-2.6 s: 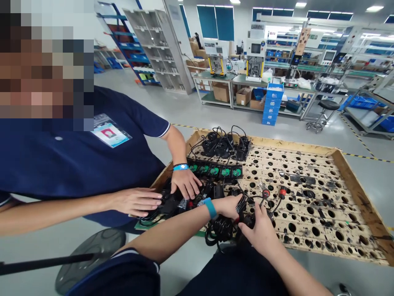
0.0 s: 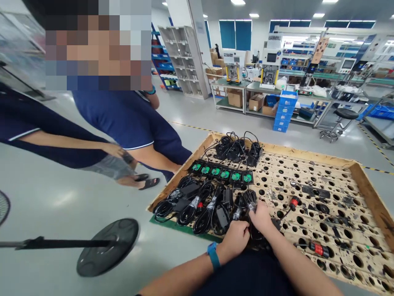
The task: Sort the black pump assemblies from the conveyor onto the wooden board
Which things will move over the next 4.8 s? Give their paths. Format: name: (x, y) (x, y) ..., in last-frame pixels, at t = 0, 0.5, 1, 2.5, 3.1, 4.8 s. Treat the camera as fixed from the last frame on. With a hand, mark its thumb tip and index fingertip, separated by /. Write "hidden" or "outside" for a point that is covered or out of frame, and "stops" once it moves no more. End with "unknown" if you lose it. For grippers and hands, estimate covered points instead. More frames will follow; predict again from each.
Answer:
black pump assembly with coiled cable: (251, 210) (251, 216) (252, 207) (251, 208) (256, 219) hidden
left hand: (245, 229)/(250, 231) (259, 218)/(257, 214) (281, 243)/(281, 229) (274, 261)/(283, 226) (247, 183)/(251, 172) outside
right hand: (253, 212)/(254, 205) (289, 237)/(291, 235) (287, 235)/(289, 234) (298, 228)/(300, 231) (274, 250)/(287, 229) unknown

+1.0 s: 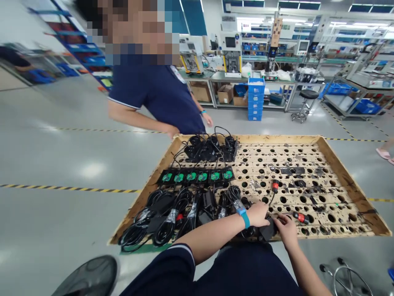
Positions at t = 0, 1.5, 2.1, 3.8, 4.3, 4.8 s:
black pump assembly with coiled cable: (237, 201) (237, 202) (243, 212) hidden hidden hidden
left hand: (269, 225)/(268, 213) (265, 243)/(269, 209) (228, 179)/(230, 167) outside outside outside
right hand: (273, 216)/(276, 214) (282, 206)/(284, 208) (264, 234)/(273, 211) unknown

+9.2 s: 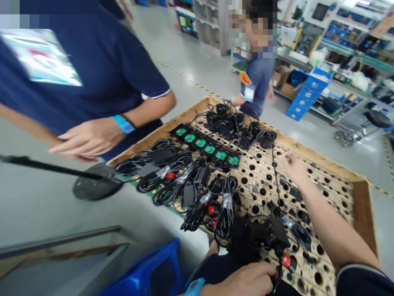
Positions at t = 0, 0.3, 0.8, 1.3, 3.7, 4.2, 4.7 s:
black pump assembly with coiled cable: (289, 226) (293, 231) (300, 238) (295, 227) (298, 251) (300, 228) (249, 167)
left hand: outside outside (280, 207)/(278, 208) (284, 209)/(283, 208) (256, 174)/(253, 167) (254, 167)/(252, 158) (254, 177)/(248, 156)
right hand: (280, 159)/(285, 162) (286, 240)/(277, 249) (291, 254)/(283, 238) (320, 239)/(308, 237) unknown

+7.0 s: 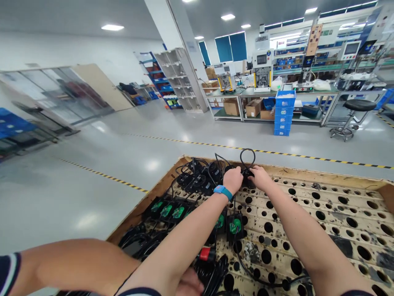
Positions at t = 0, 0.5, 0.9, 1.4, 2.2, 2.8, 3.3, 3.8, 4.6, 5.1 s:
black pump assembly with coiled cable: (246, 176) (243, 177) (245, 178) (245, 176) outside outside outside outside (248, 290) outside
left hand: (240, 174)/(240, 174) (229, 170)/(229, 170) (235, 168)/(235, 169) (242, 168)/(243, 170) (257, 214)/(245, 197) unknown
right hand: (249, 177)/(249, 171) (247, 177)/(248, 172) (248, 177)/(248, 171) (248, 177)/(248, 170) outside/(356, 288) outside outside outside outside outside

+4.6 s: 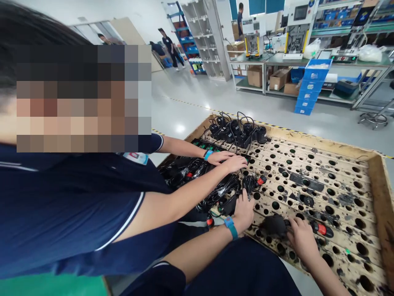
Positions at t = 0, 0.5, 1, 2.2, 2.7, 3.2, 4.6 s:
black pump assembly with coiled cable: (247, 187) (242, 185) (238, 188) (239, 192) (239, 192) hidden hidden
left hand: (252, 212)/(253, 202) (232, 207)/(242, 193) (229, 203)/(238, 195) (264, 233)/(262, 203) outside outside unknown
right hand: (293, 230)/(289, 218) (274, 225)/(271, 232) (259, 212)/(255, 209) (278, 243)/(269, 223) unknown

